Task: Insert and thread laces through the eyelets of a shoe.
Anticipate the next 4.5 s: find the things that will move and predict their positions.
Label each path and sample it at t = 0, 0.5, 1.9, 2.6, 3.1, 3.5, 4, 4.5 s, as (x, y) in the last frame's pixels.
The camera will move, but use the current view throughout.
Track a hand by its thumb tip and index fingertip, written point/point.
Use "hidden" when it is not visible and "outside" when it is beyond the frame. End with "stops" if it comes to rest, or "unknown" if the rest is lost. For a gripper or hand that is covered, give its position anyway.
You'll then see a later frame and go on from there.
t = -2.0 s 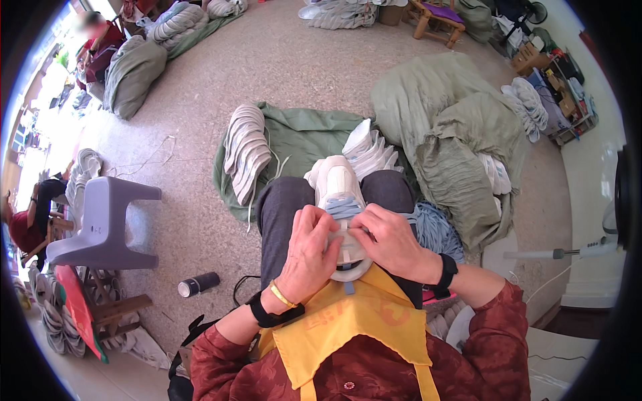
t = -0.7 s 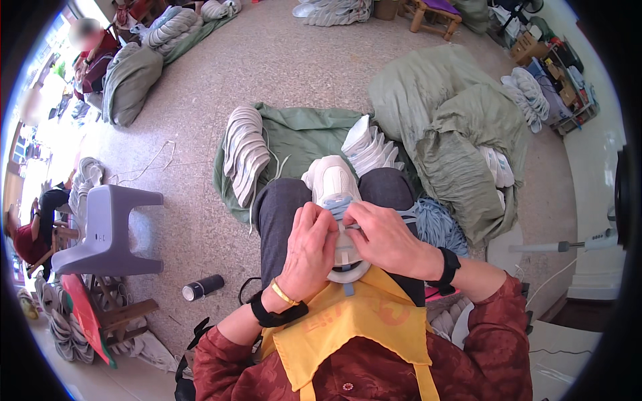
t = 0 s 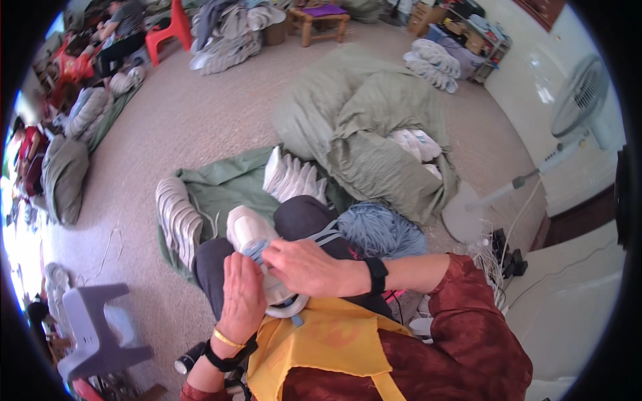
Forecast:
white sneaker: (259, 251) (256, 253) (260, 263) stops
left hand: (256, 275)/(256, 270) (246, 283)/(243, 281) (114, 343)/(102, 331) (233, 295)/(233, 285) (225, 291)/(225, 294) (220, 299)/(220, 301) (209, 299)/(209, 302) (210, 299)/(209, 302)
right hand: (274, 267)/(273, 260) (270, 270)/(270, 265) (280, 268)/(273, 258) (291, 264)/(284, 254) (298, 264)/(294, 257) (314, 258)/(313, 252) (334, 253)/(332, 250) (331, 246)/(331, 242)

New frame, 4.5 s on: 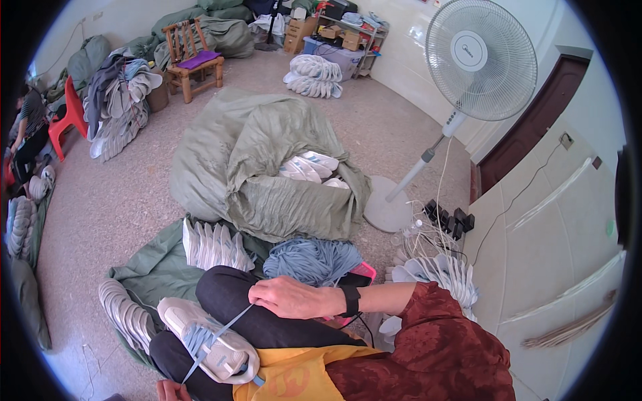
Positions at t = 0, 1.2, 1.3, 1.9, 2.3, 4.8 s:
left hand: (182, 386)/(182, 389) (182, 386)/(181, 390) (182, 387)/(181, 390) (182, 387)/(182, 390) (182, 387)/(182, 390) (194, 390)/(189, 391)

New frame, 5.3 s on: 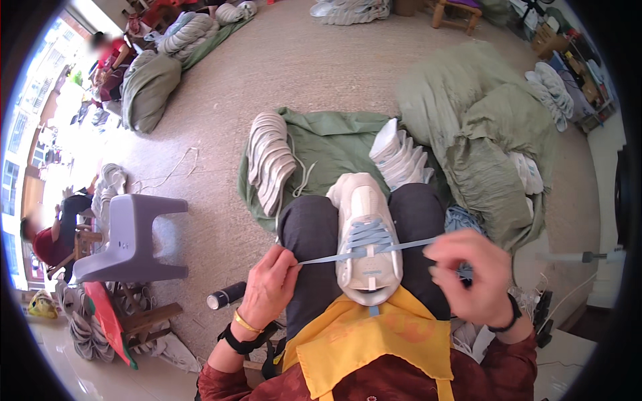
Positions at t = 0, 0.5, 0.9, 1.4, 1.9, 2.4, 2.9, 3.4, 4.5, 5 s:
left hand: (297, 267)/(293, 266) (285, 257)/(282, 256) (255, 257)/(251, 256) (176, 242)/(171, 242) (164, 238)/(161, 235) (164, 180)/(164, 180) (304, 298)/(300, 289) (326, 269)/(315, 265) (323, 240)/(316, 241) (319, 239)/(313, 239)
right hand: (438, 269)/(437, 255) (419, 255)/(418, 250) (469, 232)/(469, 229) (524, 210)/(523, 206) (518, 203)/(518, 203) (482, 182)/(483, 187) (424, 258)/(415, 258) (403, 232)/(399, 231) (390, 245)/(393, 241) (386, 238)/(389, 236)

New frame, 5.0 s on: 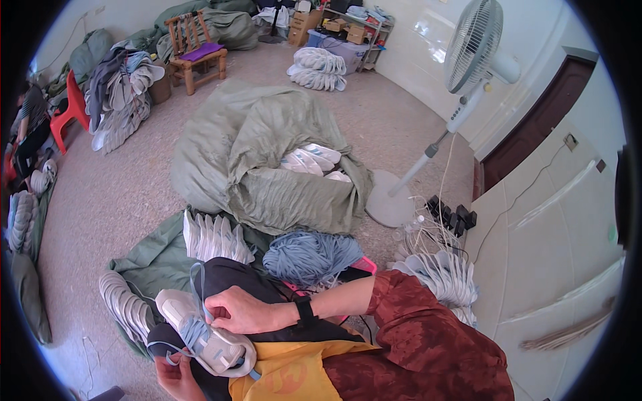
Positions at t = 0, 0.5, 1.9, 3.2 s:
left hand: (183, 355)/(180, 359) (189, 361)/(183, 367) (200, 354)/(193, 360) (196, 348)/(188, 354)
right hand: (214, 321)/(215, 318) (216, 322)/(214, 319) (229, 312)/(227, 310) (227, 327)/(221, 316)

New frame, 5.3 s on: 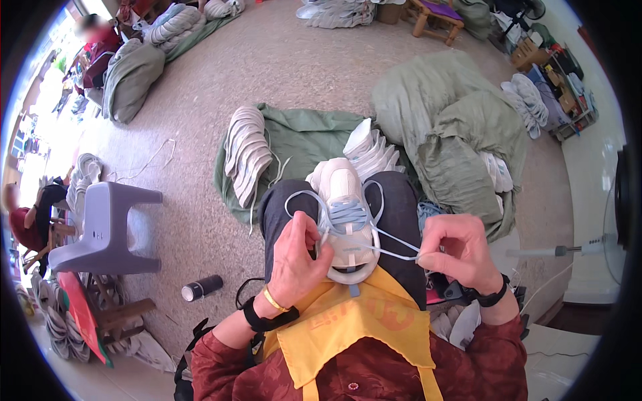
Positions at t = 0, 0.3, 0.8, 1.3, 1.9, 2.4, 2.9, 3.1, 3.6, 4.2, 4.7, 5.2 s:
left hand: (323, 242)/(315, 231) (354, 241)/(359, 226) (311, 259)/(308, 258) (290, 254)/(284, 255) (322, 251)/(315, 247) (326, 255)/(316, 246) (295, 268)/(286, 267) (286, 275)/(275, 273) (279, 264)/(273, 263) (233, 268)/(229, 265) (186, 257)/(180, 256) (179, 246)/(174, 245)
right hand: (413, 255)/(419, 257) (399, 250)/(404, 249) (416, 248)/(421, 254) (430, 246)/(434, 244) (394, 253)/(395, 253) (424, 250)/(422, 238) (380, 232)/(380, 216) (385, 256)/(386, 244) (404, 245)/(402, 241) (447, 236)/(445, 229) (479, 218)/(474, 214) (480, 219)/(476, 218)

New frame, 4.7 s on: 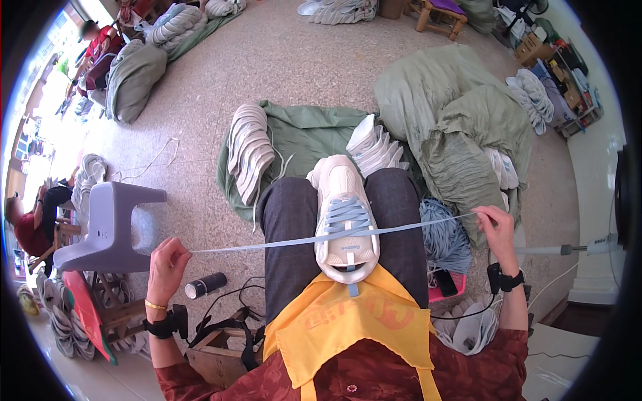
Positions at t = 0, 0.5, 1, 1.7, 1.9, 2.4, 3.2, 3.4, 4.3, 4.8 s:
left hand: (187, 256)/(181, 255) (180, 246)/(174, 244) (210, 198)/(209, 203) (304, 250)/(295, 246) (302, 249)/(295, 245) (305, 236)/(296, 235) (316, 238)/(309, 239) (321, 243)/(317, 242) (322, 237)/(311, 237) (324, 240)/(317, 238)
right hand: (482, 214)/(476, 210) (482, 215)/(479, 214) (468, 155)/(455, 164) (378, 224)/(381, 221) (377, 226)/(382, 224) (379, 229)/(392, 223) (385, 231)/(385, 228) (385, 232)/(385, 228) (379, 238)/(383, 225) (381, 243)/(377, 233)

